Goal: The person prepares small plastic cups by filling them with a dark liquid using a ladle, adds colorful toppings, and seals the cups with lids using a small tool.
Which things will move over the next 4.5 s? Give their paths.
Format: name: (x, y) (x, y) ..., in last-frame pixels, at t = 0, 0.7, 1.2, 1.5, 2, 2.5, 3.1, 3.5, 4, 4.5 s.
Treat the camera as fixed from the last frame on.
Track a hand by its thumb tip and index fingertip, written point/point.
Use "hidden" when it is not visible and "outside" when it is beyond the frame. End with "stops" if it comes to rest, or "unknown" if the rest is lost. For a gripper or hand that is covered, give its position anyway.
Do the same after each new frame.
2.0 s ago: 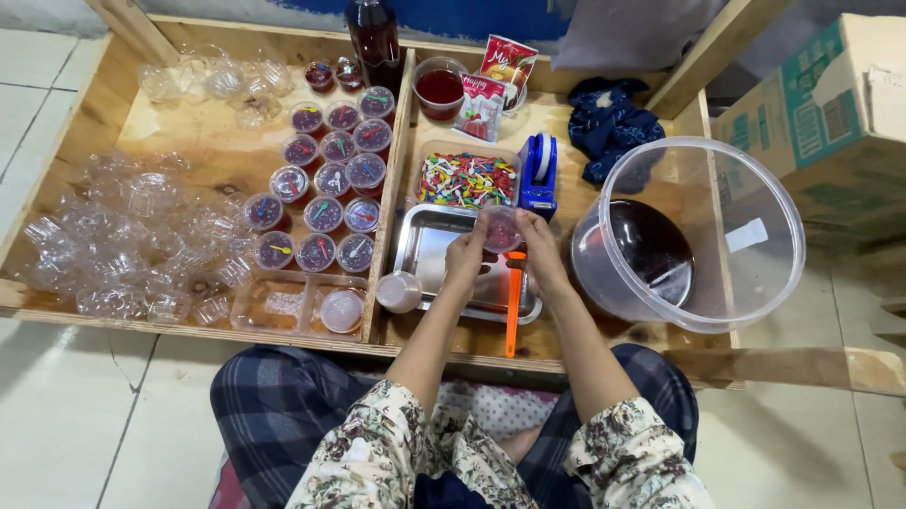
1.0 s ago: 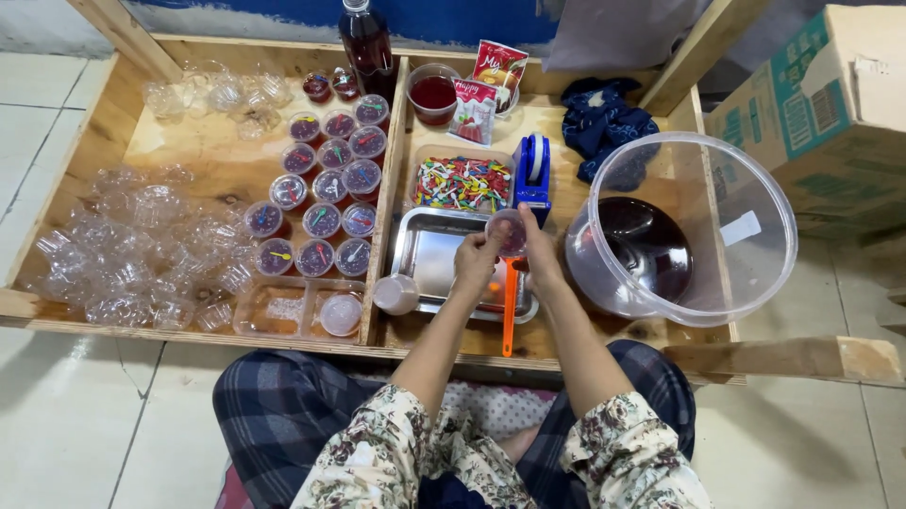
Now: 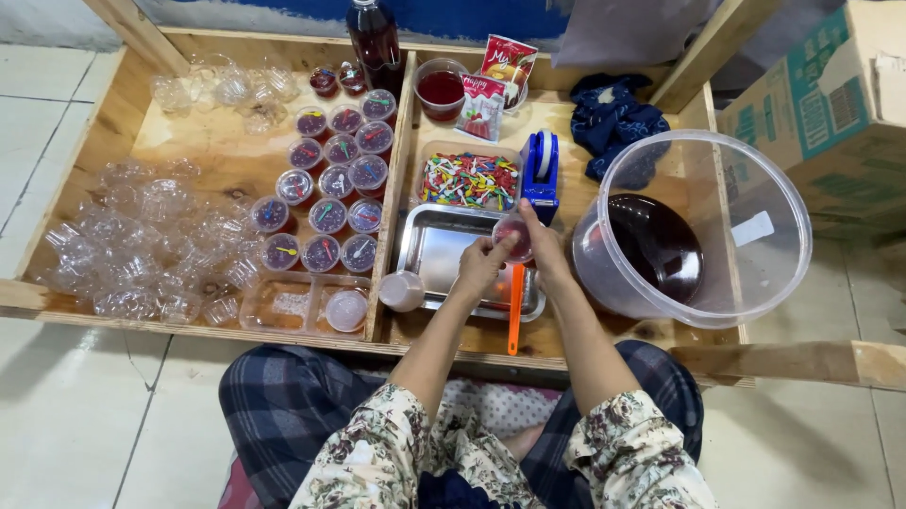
lidded cup of dark liquid: (512, 238) (508, 233) (503, 232) (508, 231) (478, 231) (455, 218) (455, 219) (452, 220) (421, 217) (375, 225)
tiny green plastic spoon: hidden hidden hidden hidden hidden hidden hidden (507, 191) (419, 211) (370, 220)
left hand: (518, 237)/(504, 251) (508, 234)/(498, 249) (507, 234)/(499, 250) (507, 235)/(500, 247) (473, 230)/(473, 242) (451, 219)/(454, 232) (450, 220)/(452, 231) (447, 220)/(448, 231) (422, 218)/(425, 229) (371, 227)/(374, 233)
right hand: (518, 198)/(515, 224) (523, 205)/(520, 226) (527, 211)/(516, 232) (531, 210)/(517, 229) (514, 215)/(506, 204) (501, 232)/(489, 218) (492, 216)/(492, 213) (506, 195)/(508, 189) (424, 215)/(424, 213) (393, 237)/(379, 222)

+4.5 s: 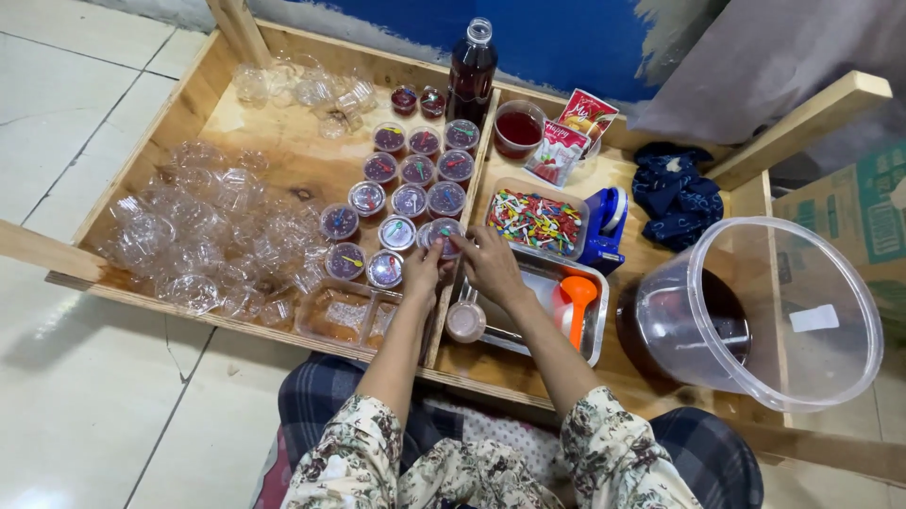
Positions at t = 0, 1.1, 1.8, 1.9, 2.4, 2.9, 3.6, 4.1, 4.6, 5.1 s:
stack of clear plastic cups: (466, 321) (466, 321) (466, 321) (466, 319) (474, 323) (479, 332) (465, 353) stops
small clear plastic cup: hidden hidden hidden hidden (479, 316) (534, 315) (579, 298) (573, 287) (582, 286) (592, 292)
orange plastic ladle: (578, 318) (578, 318) (578, 318) (578, 318) (578, 318) (578, 318) (578, 318) (606, 332) (850, 412) (785, 336)
left hand: (437, 240)/(434, 246) (432, 245)/(426, 237) (431, 266)/(431, 254) (432, 272)/(434, 263) (477, 343)/(460, 283) (513, 350)/(474, 287) (593, 322)/(569, 269) (584, 311)/(560, 261) (595, 310)/(570, 260) (604, 317)/(581, 266)
right hand: (464, 255)/(454, 238) (456, 251)/(449, 232) (456, 296)/(456, 275) (456, 326)/(458, 293) (473, 331)/(477, 296) (523, 316)/(530, 283) (603, 336)/(594, 312) (587, 350)/(577, 335) (815, 395)/(813, 386) (761, 325)/(751, 313)

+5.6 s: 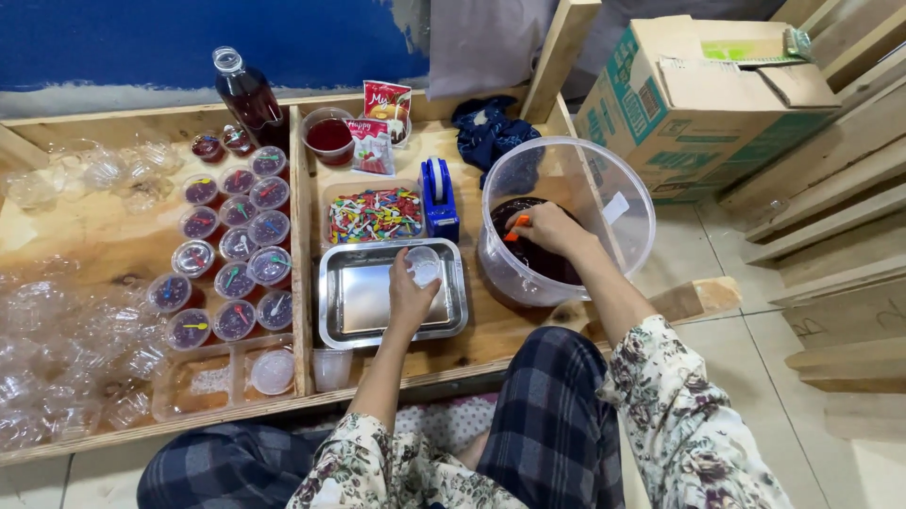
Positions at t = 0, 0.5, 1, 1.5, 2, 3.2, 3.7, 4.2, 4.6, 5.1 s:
orange plastic ladle: (518, 226) (538, 239) (526, 212) (504, 222) (520, 237) (521, 213) (506, 223) (510, 233) (526, 215) (514, 223)
right hand: (513, 231)/(505, 225) (531, 245)/(537, 248) (521, 219)/(522, 216) (496, 228)/(494, 228) (512, 241)/(518, 240) (521, 219)/(524, 220) (499, 225)/(508, 229) (504, 234)/(512, 239) (527, 219)/(527, 220) (504, 220)/(511, 224)

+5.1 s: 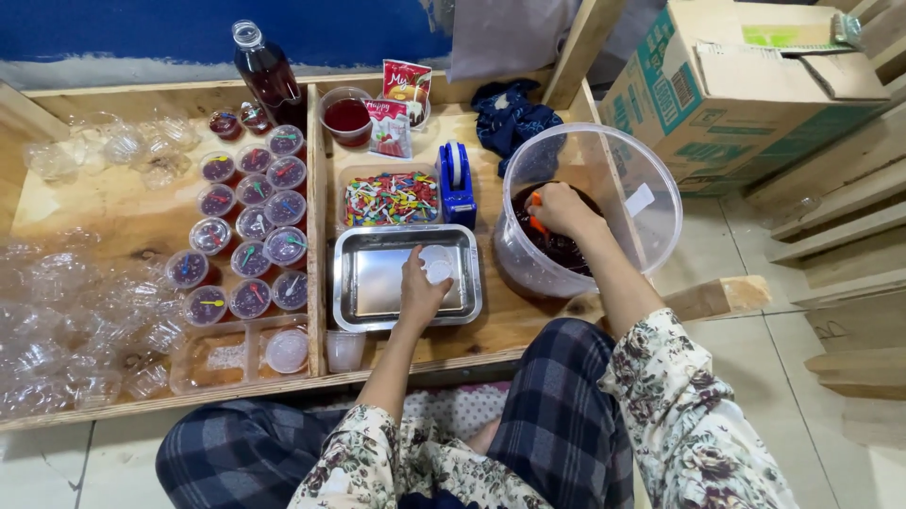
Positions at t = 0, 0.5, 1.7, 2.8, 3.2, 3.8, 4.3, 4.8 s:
small clear plastic cup: (436, 264) (437, 264) (474, 238) stops
orange plastic ladle: (535, 212) (524, 211) (541, 219) (552, 191) (543, 205) (546, 211) (549, 216) (547, 191)
left hand: (451, 283)/(418, 248) (451, 282)/(418, 248) (491, 257)/(458, 218) stops
right hand: (526, 209)/(533, 213) (520, 217)/(525, 224) (537, 214)/(537, 223) (549, 196)/(558, 198) (540, 200)/(542, 208) (541, 199)/(540, 206) (545, 196)/(547, 204) (543, 197)/(540, 197)

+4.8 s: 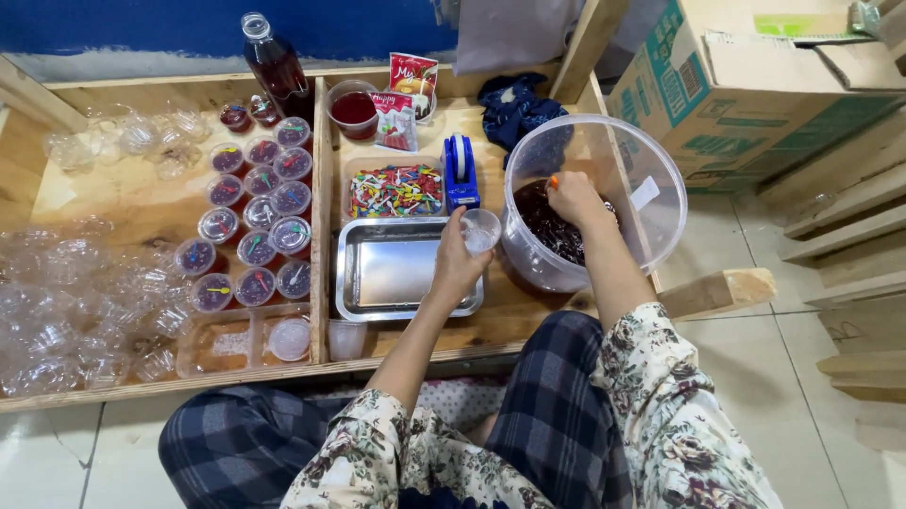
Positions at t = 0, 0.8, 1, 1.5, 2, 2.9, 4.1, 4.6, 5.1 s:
orange plastic ladle: (553, 184) (544, 194) (535, 195) (543, 192) (546, 181) (596, 176) (522, 214) (500, 233) (584, 196)
right hand: (550, 190)/(546, 190) (537, 193)/(533, 192) (533, 192)/(529, 196) (538, 192)/(535, 194) (541, 184)/(537, 180) (625, 151)/(613, 156) (561, 196)/(545, 196) (520, 247)/(508, 216) (603, 173)/(601, 181)

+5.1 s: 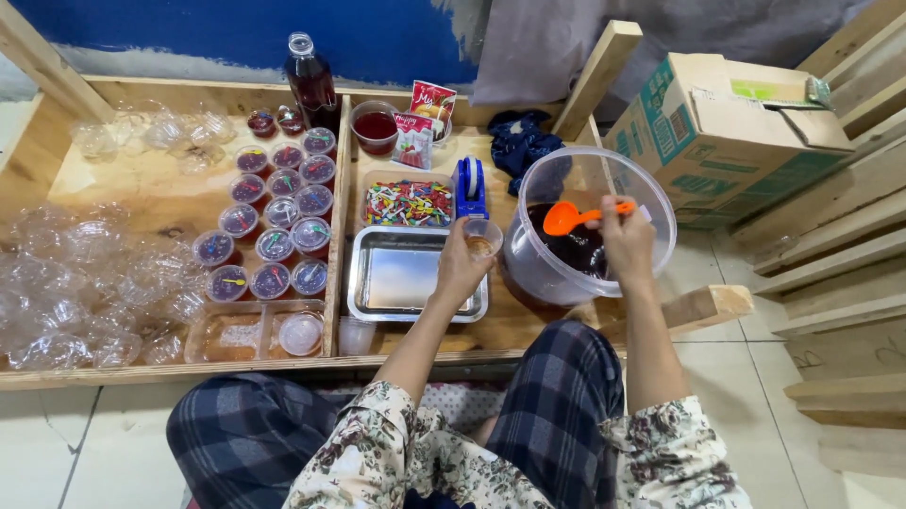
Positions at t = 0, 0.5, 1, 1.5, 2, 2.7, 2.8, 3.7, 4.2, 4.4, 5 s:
orange plastic ladle: (585, 216) (588, 226) (601, 210) (541, 232) (592, 217) (571, 243) (587, 237) (535, 233) (578, 214) (610, 210) (587, 232)
right hand: (602, 196)/(600, 204) (633, 209)/(619, 217) (678, 197)/(653, 199) (578, 241)/(566, 225) (651, 219)/(662, 205) (602, 227)/(600, 224) (628, 223)/(624, 219) (578, 245)/(573, 236) (640, 228)/(638, 222) (659, 212)/(657, 207) (637, 220)/(633, 216)

